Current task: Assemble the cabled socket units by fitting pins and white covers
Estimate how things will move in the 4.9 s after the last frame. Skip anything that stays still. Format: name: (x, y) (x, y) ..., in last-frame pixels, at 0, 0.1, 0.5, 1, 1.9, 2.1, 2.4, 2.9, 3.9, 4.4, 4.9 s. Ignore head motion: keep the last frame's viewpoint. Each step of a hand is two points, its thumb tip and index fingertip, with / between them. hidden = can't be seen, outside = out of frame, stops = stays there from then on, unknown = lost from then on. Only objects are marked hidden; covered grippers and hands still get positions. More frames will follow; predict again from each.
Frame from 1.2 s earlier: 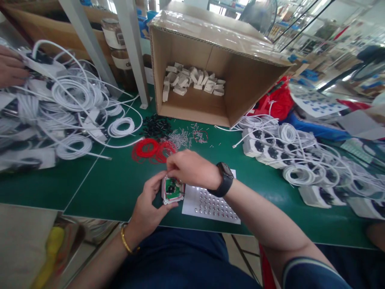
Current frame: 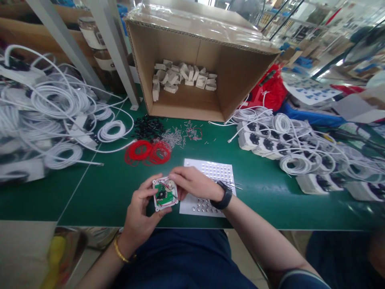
white cabled socket unit with green circuit board: (165, 193) (165, 193) (166, 202) (164, 200) (161, 199) (163, 201) (160, 208) (159, 213) (138, 215) (168, 187) (163, 184)
left hand: (167, 208)/(157, 193) (169, 208)/(157, 191) (162, 185)/(164, 188) (162, 201)/(161, 184) (157, 208)/(155, 179) (155, 207)/(158, 182) (154, 199)/(154, 194) (153, 200)/(154, 199) (109, 248)/(115, 235) unknown
right hand: (167, 176)/(169, 185) (169, 175)/(170, 184) (169, 183)/(169, 192) (169, 197)/(164, 192) (166, 214)/(167, 183) (168, 217)/(167, 184) (165, 223)/(163, 188) (165, 230)/(161, 193) (146, 231)/(137, 198) (174, 201)/(170, 175) (167, 200)/(172, 167)

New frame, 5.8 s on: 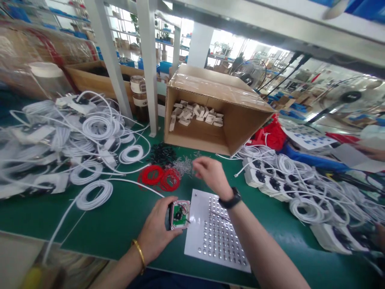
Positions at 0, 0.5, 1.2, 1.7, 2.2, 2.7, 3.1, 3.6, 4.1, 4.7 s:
white cabled socket unit with green circuit board: (180, 214) (179, 213) (179, 215) (178, 216) (175, 215) (176, 214) (176, 217) (180, 212) (187, 230) (188, 231)
metal tweezers: (227, 221) (227, 221) (227, 221) (227, 221) (227, 221) (227, 221) (227, 221) (227, 221) (228, 214) (237, 234)
left hand: (176, 228)/(176, 201) (177, 229)/(177, 200) (181, 228)/(175, 199) (184, 226)/(181, 202) (182, 223)/(178, 201) (180, 222)/(179, 201) (184, 223)/(179, 201) (183, 226)/(179, 201) (186, 252)/(194, 212) (189, 250)/(194, 216)
right hand: (193, 165)/(189, 166) (174, 154)/(172, 154) (195, 185)/(192, 184) (182, 218)/(177, 220) (182, 217)/(177, 216) (175, 214)/(180, 213) (183, 216)/(178, 214) (182, 209)/(189, 200) (236, 221)/(232, 218) (222, 224)/(224, 227)

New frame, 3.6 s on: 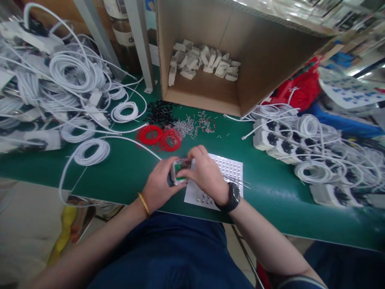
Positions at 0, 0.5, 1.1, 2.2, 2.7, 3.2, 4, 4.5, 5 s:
white cabled socket unit with green circuit board: (180, 171) (186, 187) (188, 187) (189, 188) (188, 175) stops
metal tweezers: (235, 181) (231, 174) (240, 191) (242, 192) (244, 193) (228, 182) (224, 183) (225, 181) (227, 181)
left hand: (184, 183)/(179, 161) (185, 203)/(195, 172) (188, 202)/(195, 175) (191, 201)/(194, 175) (194, 190)/(186, 163) stops
right hand: (182, 169)/(189, 161) (237, 180)/(233, 178) (223, 182)/(225, 185) (224, 182)/(222, 185) (229, 185)/(230, 186) (211, 177)/(214, 178) (208, 177)/(209, 178) stops

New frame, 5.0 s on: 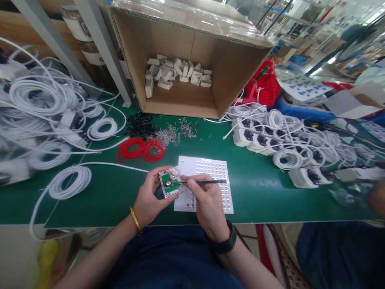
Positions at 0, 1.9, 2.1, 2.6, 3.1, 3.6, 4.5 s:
white cabled socket unit with green circuit board: (171, 181) hidden (180, 188) (181, 182) (178, 182) (169, 174) (169, 174)
white plastic cover: hidden (178, 101) (190, 111) (195, 173) (187, 178) (175, 172) (168, 182)
right hand: (188, 180)/(191, 181) (174, 101)/(176, 95) (188, 107)/(186, 105) (196, 164)/(187, 163) (183, 176)/(177, 164) (170, 180)/(171, 172) (181, 181)/(171, 175)

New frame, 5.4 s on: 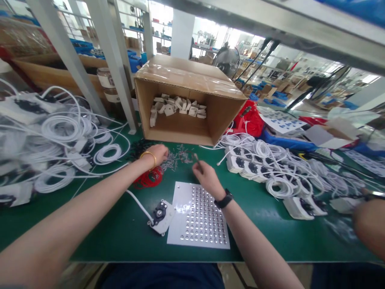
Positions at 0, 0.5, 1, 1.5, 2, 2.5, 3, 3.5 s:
metal tweezers: (198, 163) (181, 203) (180, 214) (173, 224) (174, 166) (173, 183) (168, 192) (169, 196)
left hand: (171, 154)/(169, 153) (129, 178)/(128, 172) (141, 217)/(140, 216) (141, 218)/(142, 219) (141, 215)/(140, 219) (140, 217)/(143, 217) (118, 232)/(117, 221) (123, 229)/(124, 218)
right hand: (195, 170)/(193, 171) (178, 207)/(175, 207) (177, 214)/(170, 214) (171, 225)/(168, 224) (174, 170)/(172, 169) (163, 196)/(162, 194) (162, 202)/(158, 203) (162, 205)/(159, 207)

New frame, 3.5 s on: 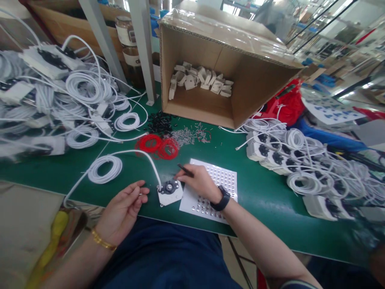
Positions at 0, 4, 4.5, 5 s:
white cabled socket unit with green circuit board: (170, 192) (15, 63) hidden hidden
left hand: (142, 191)/(143, 182) (20, 40)/outside outside unknown

